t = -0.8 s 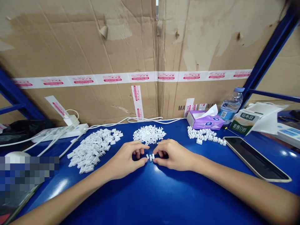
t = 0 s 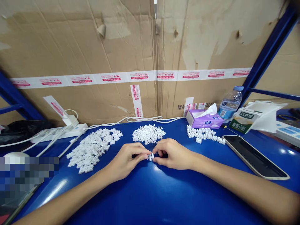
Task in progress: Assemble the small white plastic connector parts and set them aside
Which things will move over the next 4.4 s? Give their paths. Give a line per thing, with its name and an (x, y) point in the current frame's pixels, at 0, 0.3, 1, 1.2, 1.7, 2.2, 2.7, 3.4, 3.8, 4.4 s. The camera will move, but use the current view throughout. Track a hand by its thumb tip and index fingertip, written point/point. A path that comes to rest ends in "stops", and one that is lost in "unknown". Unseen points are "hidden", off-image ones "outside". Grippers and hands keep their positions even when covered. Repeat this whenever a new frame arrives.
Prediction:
left hand: (149, 155)/(152, 157) (149, 155)/(149, 161) (151, 153)/(152, 159) (150, 152)/(151, 159) (150, 152)/(151, 153) (149, 154)/(149, 164) (147, 153)/(149, 158) (146, 158)/(150, 152) (146, 159)/(147, 149) (147, 166)/(148, 150)
right hand: (154, 160)/(153, 157) (154, 161)/(153, 158) (153, 162)/(152, 160) (153, 162)/(152, 159) (153, 161)/(152, 159) (153, 160)/(152, 158) (155, 157)/(153, 155) (155, 155)/(155, 153) (155, 156)/(155, 152) (157, 155)/(154, 151)

